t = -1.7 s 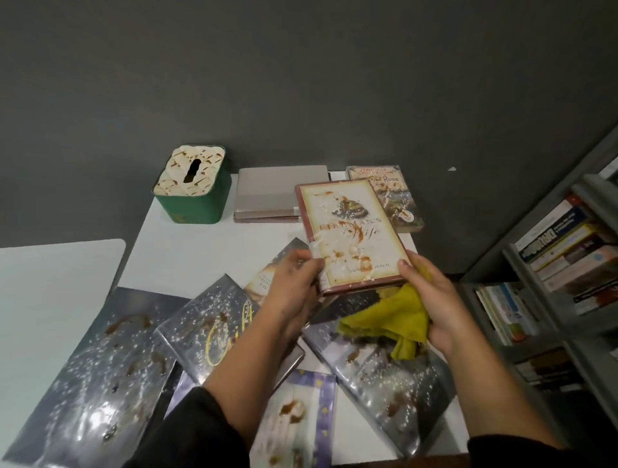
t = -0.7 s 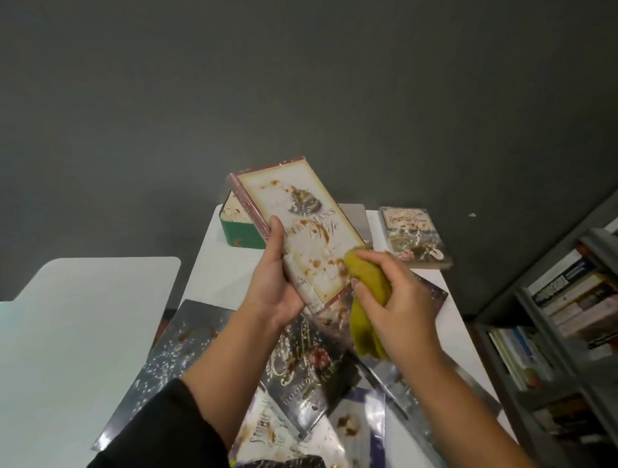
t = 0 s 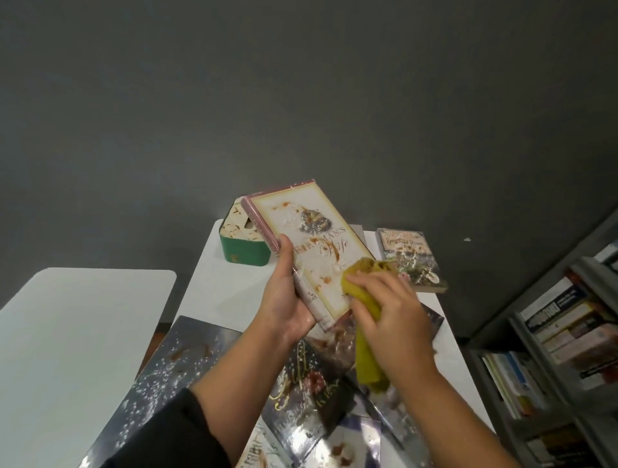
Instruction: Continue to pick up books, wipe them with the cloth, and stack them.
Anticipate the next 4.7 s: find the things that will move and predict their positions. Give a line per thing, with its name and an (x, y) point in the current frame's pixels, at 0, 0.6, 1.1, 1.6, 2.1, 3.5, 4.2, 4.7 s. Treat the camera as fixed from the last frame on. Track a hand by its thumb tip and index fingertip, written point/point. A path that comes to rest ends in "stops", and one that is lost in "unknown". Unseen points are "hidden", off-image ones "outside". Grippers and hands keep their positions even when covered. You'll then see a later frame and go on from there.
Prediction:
cream book with red border (The Fireman's Wife): (313, 249) (316, 246) (311, 247) (317, 252) (321, 252) (317, 266) (324, 280) (328, 280)
yellow-green cloth: (364, 314) (373, 282) (376, 281) (382, 282) (382, 284) (359, 294) (364, 300) (367, 293)
left hand: (288, 236)/(332, 238) (287, 232)/(337, 234) (284, 234)/(328, 232) (289, 237)/(332, 237) (297, 237)/(340, 238) (290, 254)/(336, 256) (291, 264)/(334, 264) (297, 263)/(337, 263)
right hand: (349, 299)/(346, 277) (353, 271)/(355, 256) (358, 275)/(361, 257) (362, 277)/(365, 259) (365, 276)/(368, 259) (351, 281)/(343, 257) (351, 293)/(349, 268) (361, 275)/(356, 255)

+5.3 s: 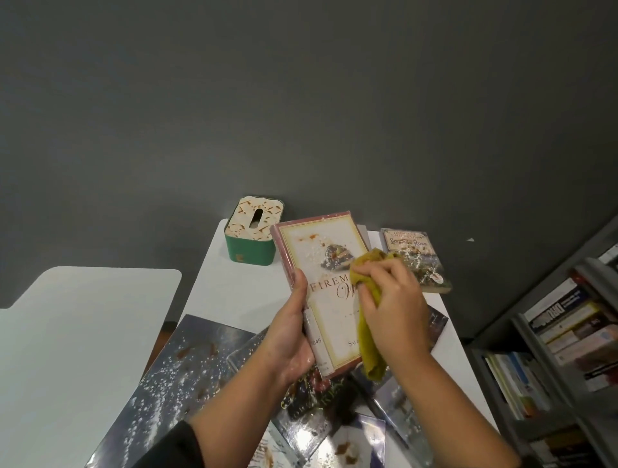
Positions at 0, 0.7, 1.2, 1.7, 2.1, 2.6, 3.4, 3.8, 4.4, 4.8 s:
cream book with red border (The Fireman's Wife): (333, 289) (336, 282) (338, 291) (338, 295) (341, 298) (347, 300) (350, 299) (356, 301) (362, 303) (352, 306)
yellow-green cloth: (368, 301) (327, 318) (338, 318) (344, 321) (370, 307) (376, 309) (363, 313) (336, 325) (341, 307) (331, 320)
left hand: (301, 270)/(341, 270) (301, 268)/(348, 274) (317, 270)/(348, 281) (343, 334)/(349, 294) (344, 338)/(350, 301) (343, 328)/(348, 297) (343, 331)/(352, 290) (349, 326)/(355, 292) (349, 331)/(362, 298) (343, 328)/(354, 299)
right hand: (357, 284)/(353, 267) (316, 318)/(306, 298) (325, 310)/(318, 290) (327, 311)/(310, 289) (357, 278)/(348, 262) (364, 273)/(364, 245) (348, 280)/(346, 255) (320, 310)/(313, 279) (325, 290)/(314, 264) (319, 306)/(307, 283)

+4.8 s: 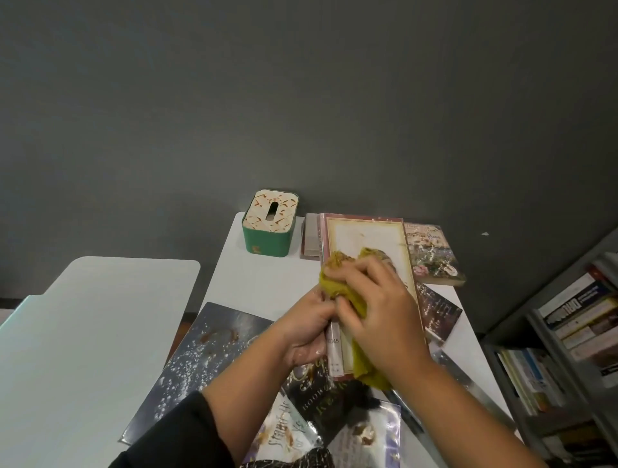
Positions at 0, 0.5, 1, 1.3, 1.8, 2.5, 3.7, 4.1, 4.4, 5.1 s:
cream book with red border (The Fireman's Wife): (372, 291) (381, 302) (375, 310) (374, 308) (353, 295) (352, 286) (331, 273) (349, 261) (377, 272) (388, 277)
yellow-green cloth: (352, 304) (392, 277) (397, 268) (354, 259) (339, 297) (380, 290) (361, 311) (394, 313) (427, 316) (367, 293)
left hand: (363, 312)/(373, 285) (368, 331)/(380, 297) (360, 336)/(368, 299) (362, 336)/(372, 302) (325, 273)/(356, 283) (321, 268)/(349, 273) (303, 256)/(333, 262) (311, 253)/(338, 262) (319, 257)/(318, 253) (342, 259)/(374, 266)
right hand: (341, 291)/(329, 269) (385, 238)/(385, 221) (395, 233)/(396, 222) (346, 242)/(348, 225) (328, 296)/(331, 277) (370, 282)/(379, 268) (332, 337)/(347, 291) (374, 305)/(390, 271) (427, 278)/(433, 265) (350, 284)/(353, 242)

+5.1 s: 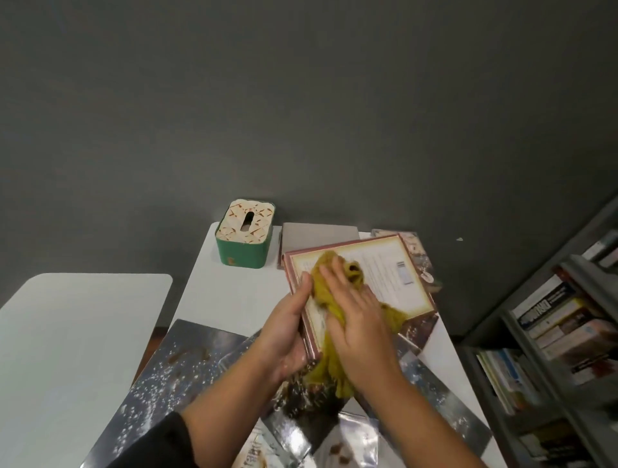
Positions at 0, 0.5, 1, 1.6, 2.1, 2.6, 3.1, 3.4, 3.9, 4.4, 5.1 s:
cream book with red border (The Fireman's Wife): (359, 290) (378, 317) (391, 315) (432, 323) (423, 297) (368, 260) (335, 242) (325, 235) stops
yellow-green cloth: (337, 309) (351, 293) (375, 293) (451, 326) (439, 321) (409, 301) (376, 285) (371, 275) (353, 241) (318, 247) (362, 258)
left hand: (313, 273)/(346, 278) (345, 319)/(350, 306) (358, 324)/(357, 302) (404, 334)/(406, 316) (403, 332)/(420, 294) (333, 271)/(319, 241) (301, 252)/(295, 249) (292, 242)/(287, 237) (310, 258)/(286, 236) stops
right hand: (320, 300)/(322, 256) (330, 284)/(312, 249) (365, 283)/(352, 244) (476, 275)/(477, 253) (456, 263)/(425, 273) (413, 267)/(406, 260) (370, 261)/(375, 250) (356, 255)/(362, 242) (346, 235)/(346, 218) (302, 240)/(294, 222) (347, 266)/(353, 233)

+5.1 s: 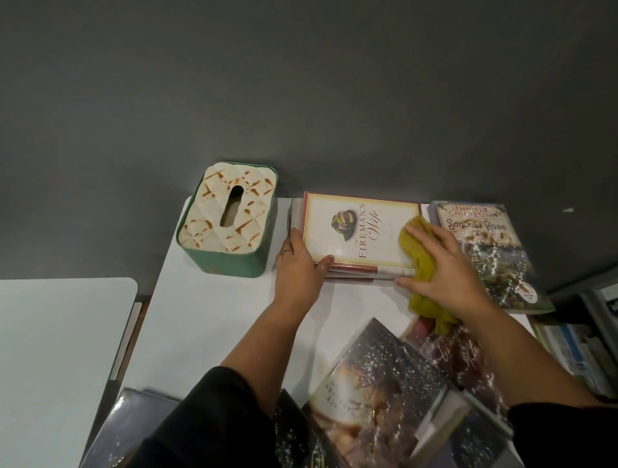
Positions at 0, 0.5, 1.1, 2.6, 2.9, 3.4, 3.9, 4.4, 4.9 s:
cream book with red border (The Fireman's Wife): (363, 233) (356, 229) (355, 228) (407, 343) stops
yellow-green cloth: (421, 268) (418, 266) (425, 287) outside outside outside outside outside outside
black book with gold lettering (Gift Book of KenKen): (299, 439) (299, 439) (299, 439) (299, 439) (295, 437) (302, 435) (312, 429) (315, 404) (302, 432)
left hand: (330, 256)/(299, 227) (328, 256)/(303, 227) (296, 269)/(290, 257) outside outside outside outside outside unknown
right hand: (395, 281)/(407, 223) (394, 270)/(397, 223) (401, 273)/(419, 234) outside/(395, 436) outside outside outside outside outside

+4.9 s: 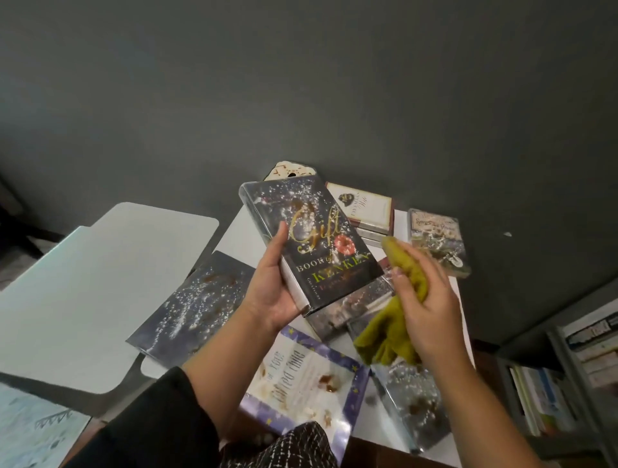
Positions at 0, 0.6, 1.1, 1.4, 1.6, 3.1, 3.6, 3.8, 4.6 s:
yellow-green cloth: (394, 314) (361, 271) (375, 256) (325, 308) (372, 264) (320, 276) (331, 265) (366, 254) (371, 269)
black book with gold lettering (Gift Book of KenKen): (311, 241) (322, 235) (319, 238) (317, 231) (328, 235) (332, 226) (347, 232) (346, 234) (340, 233)
left hand: (289, 227)/(326, 230) (302, 212)/(346, 223) (296, 212)/(335, 221) (297, 205)/(337, 218) (309, 209)/(346, 221) (314, 198)/(351, 216) (329, 203)/(364, 222) (331, 205)/(368, 219) (320, 204)/(358, 220)
right hand: (393, 268)/(395, 239) (354, 274)/(356, 237) (371, 271)/(369, 236) (331, 278)/(326, 246) (373, 271)/(369, 236) (325, 259)/(323, 226) (329, 269)/(329, 228) (369, 255)/(364, 219) (377, 247)/(373, 215)

